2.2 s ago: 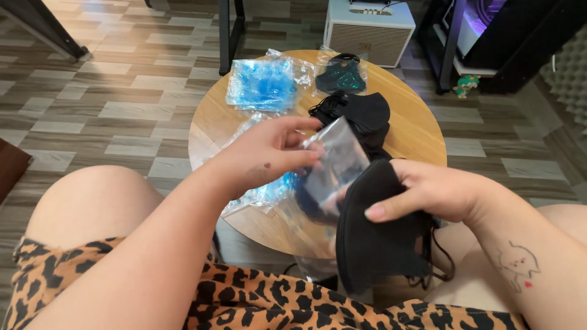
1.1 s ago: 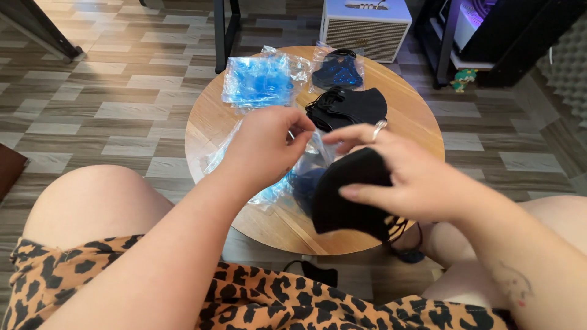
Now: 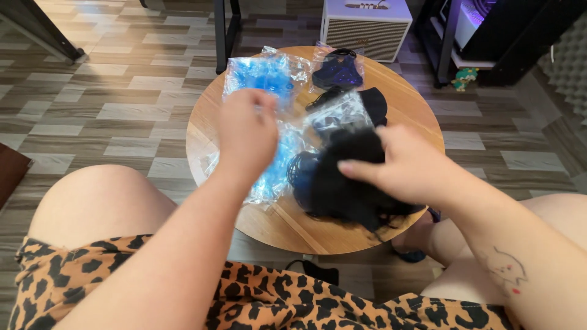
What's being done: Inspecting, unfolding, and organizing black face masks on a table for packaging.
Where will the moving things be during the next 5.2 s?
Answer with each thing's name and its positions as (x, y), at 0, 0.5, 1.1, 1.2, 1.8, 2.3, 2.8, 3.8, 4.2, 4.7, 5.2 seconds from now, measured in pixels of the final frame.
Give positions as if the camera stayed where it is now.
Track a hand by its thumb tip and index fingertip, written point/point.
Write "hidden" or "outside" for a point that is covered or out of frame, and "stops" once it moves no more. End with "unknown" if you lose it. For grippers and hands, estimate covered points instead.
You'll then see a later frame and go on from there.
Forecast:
stack of black face masks: (349, 182) (360, 190) (338, 173) (339, 177) (344, 165) (357, 173) (365, 167) (368, 158) (378, 164) (366, 135) (314, 116)
clear plastic bag: (335, 119) (326, 124) (326, 113) (332, 116) (345, 104) (342, 130) (356, 139) (342, 126) (339, 126) (361, 128) (311, 125)
left hand: (272, 98)/(271, 118) (261, 93)/(267, 108) (304, 101)/(303, 110) (303, 103)/(303, 111) (310, 105)/(308, 114) (318, 106)/(315, 117) (337, 126)/(327, 133) (384, 155)/(378, 162) (379, 149)/(375, 153) (341, 97)/(345, 104) (231, 42)/(279, 26)
right hand: (341, 165)/(336, 156) (355, 175)/(346, 161) (340, 156)/(314, 114) (339, 160)/(313, 117) (349, 142)/(324, 124) (351, 151)/(342, 127) (367, 122)/(358, 131) (365, 127)/(366, 134) (372, 141)/(363, 138) (386, 105)/(368, 133) (341, 132)/(304, 150)

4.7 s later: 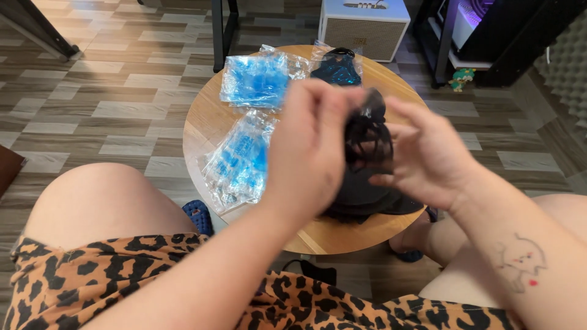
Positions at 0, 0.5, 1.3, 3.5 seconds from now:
stack of black face masks: (365, 136) (312, 117) (331, 124) hidden
clear plastic bag: (360, 128) (309, 126) (337, 131) hidden
left hand: (340, 98)/(344, 104) (226, 40)/(275, 23) (288, 107)/(280, 115) (257, 107)/(264, 118)
right hand: (386, 104)/(367, 133) (340, 133)/(301, 151) (342, 131)/(347, 122) unknown

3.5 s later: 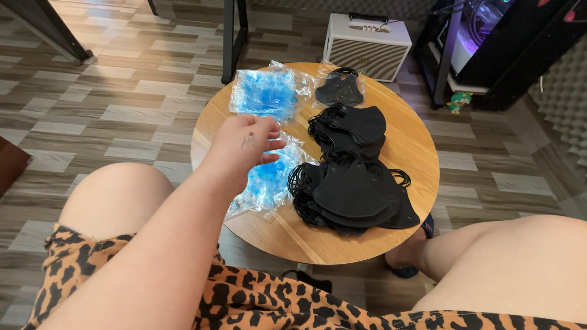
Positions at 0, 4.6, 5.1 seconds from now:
left hand: (271, 120)/(275, 130) (289, 144)/(292, 154) (286, 140)/(288, 152)

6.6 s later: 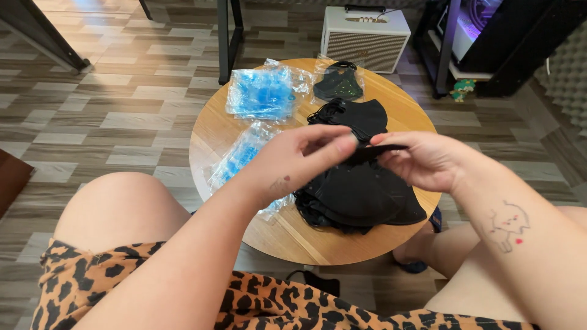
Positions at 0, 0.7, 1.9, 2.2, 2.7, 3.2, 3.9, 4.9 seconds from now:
black face mask: (367, 152) (316, 131) (281, 123) (282, 126) (326, 148) (336, 160) (345, 170) (305, 135)
black face mask: (358, 192) (352, 192) (345, 183) (357, 173) (342, 169) (345, 168) (347, 173) (305, 138)
left hand: (353, 142)/(346, 133) (312, 117)/(316, 126) (272, 112)/(273, 107) (275, 119)/(283, 108) (326, 130)/(348, 137) (336, 131)/(356, 130) (347, 146)/(361, 121) (290, 114)/(299, 92)
right hand: (376, 145)/(371, 139) (363, 215)/(375, 177) (371, 186)/(364, 181) (386, 145)/(378, 142) (360, 136)/(365, 118) (360, 130)/(367, 120) (357, 136)/(370, 127) (373, 223)/(360, 185)

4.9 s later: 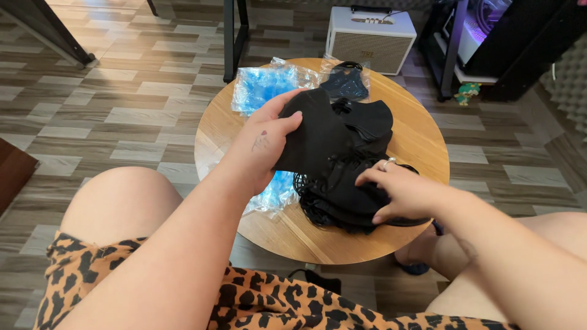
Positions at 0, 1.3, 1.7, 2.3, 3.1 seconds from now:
black face mask: (314, 133) (335, 151) (342, 160) (346, 166) (353, 170)
black face mask: (353, 192) (346, 181) (348, 166) (351, 169) (358, 174)
left hand: (298, 112)/(307, 90) (342, 142)/(360, 120) (334, 121)/(359, 114) (337, 125)/(363, 120) (351, 145)/(364, 121)
right hand: (377, 225)/(364, 186) (361, 149)/(367, 144) (366, 127)/(376, 127) (358, 132)/(379, 125) (366, 128)/(363, 120)

